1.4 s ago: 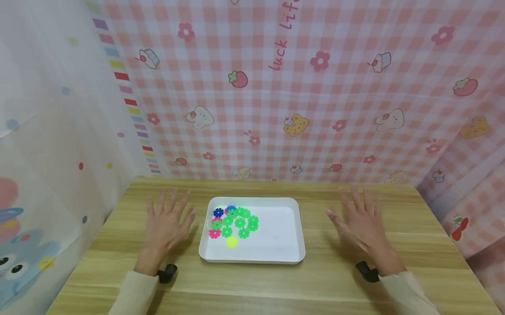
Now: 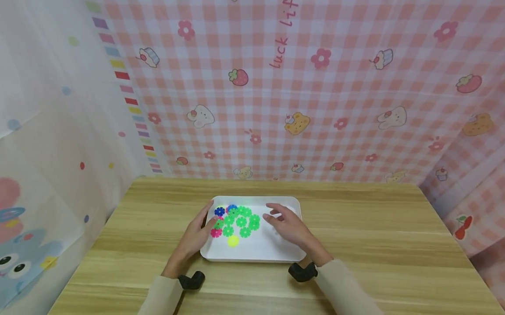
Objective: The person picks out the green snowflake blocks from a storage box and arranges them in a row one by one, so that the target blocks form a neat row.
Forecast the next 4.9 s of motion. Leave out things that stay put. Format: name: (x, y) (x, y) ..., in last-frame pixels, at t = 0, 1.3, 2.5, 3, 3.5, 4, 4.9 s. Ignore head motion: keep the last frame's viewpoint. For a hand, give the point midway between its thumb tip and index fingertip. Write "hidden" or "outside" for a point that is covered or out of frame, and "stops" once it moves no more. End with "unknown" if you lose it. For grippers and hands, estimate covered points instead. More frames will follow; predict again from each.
green snowflake block: (255, 220) (256, 219) (264, 216) (301, 214) (318, 234) (317, 240) (317, 241)
right hand: (263, 208) (253, 214) (261, 212) (298, 210) (315, 229) (313, 234) (309, 224)

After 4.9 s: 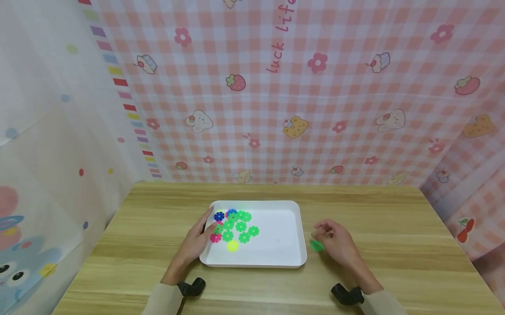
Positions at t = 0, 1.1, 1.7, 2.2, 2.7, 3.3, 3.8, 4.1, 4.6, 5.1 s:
green snowflake block: (254, 231) (254, 231) (253, 231) (255, 232) (255, 233) (264, 229) (300, 226) (320, 229) (333, 239) (331, 246)
right hand: (309, 228) (255, 225) (253, 227) (255, 229) (255, 229) (264, 224) (299, 220) (318, 223) (330, 233) (328, 239)

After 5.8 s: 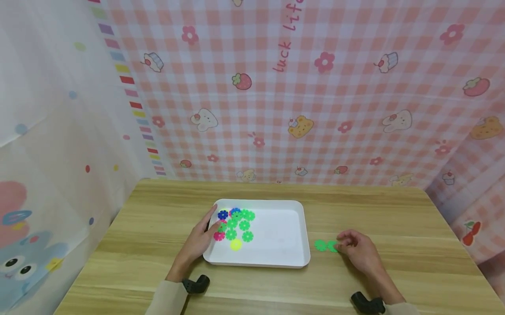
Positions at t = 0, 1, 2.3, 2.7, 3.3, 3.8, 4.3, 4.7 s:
green snowflake block: (248, 236) (248, 236) (247, 236) (248, 236) (247, 238) (247, 237) (260, 232) (286, 225)
right hand: (332, 240) (306, 223) (247, 233) (247, 234) (247, 235) (247, 234) (257, 229) (283, 222)

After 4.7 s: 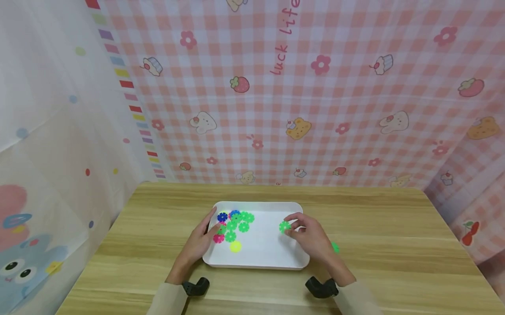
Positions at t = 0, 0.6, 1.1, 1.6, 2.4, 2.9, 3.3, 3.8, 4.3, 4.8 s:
green snowflake block: (285, 227) (332, 231) (345, 242) (347, 247) stops
right hand: (282, 224) (326, 226) (340, 237) (341, 243) (342, 244) (334, 231) (312, 219) (273, 222) (247, 230) (242, 226)

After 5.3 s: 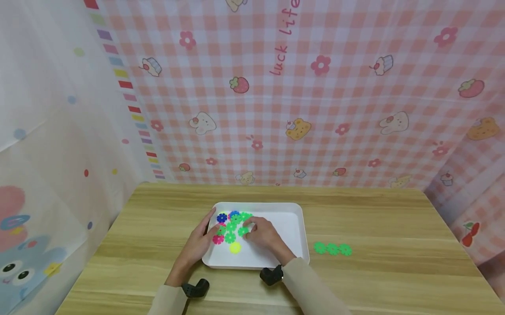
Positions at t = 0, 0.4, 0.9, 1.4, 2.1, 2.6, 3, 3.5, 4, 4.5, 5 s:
green snowflake block: (243, 231) (243, 235) (243, 237) (246, 237) (266, 229) (300, 224) (334, 227) (357, 239) (359, 248) stops
right hand: (242, 228) (242, 232) (243, 234) (246, 233) (265, 224) (297, 219) (329, 221) (351, 234) (353, 241) stops

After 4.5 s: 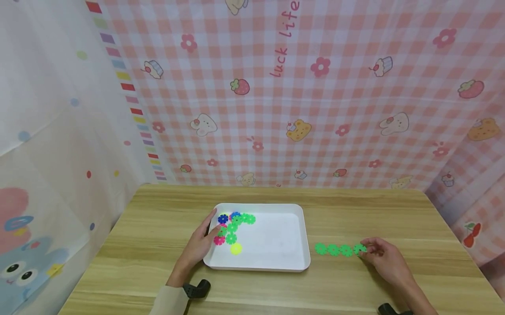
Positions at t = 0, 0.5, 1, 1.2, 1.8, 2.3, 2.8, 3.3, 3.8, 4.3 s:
green snowflake block: (250, 219) (250, 219) (250, 219) (250, 219) (250, 219) (250, 219) (251, 219) (252, 224) (252, 227) (253, 230)
right hand: (354, 244) (356, 245) (335, 221) (318, 213) (270, 214) (253, 217) (249, 217) (251, 221) (250, 224) (251, 227)

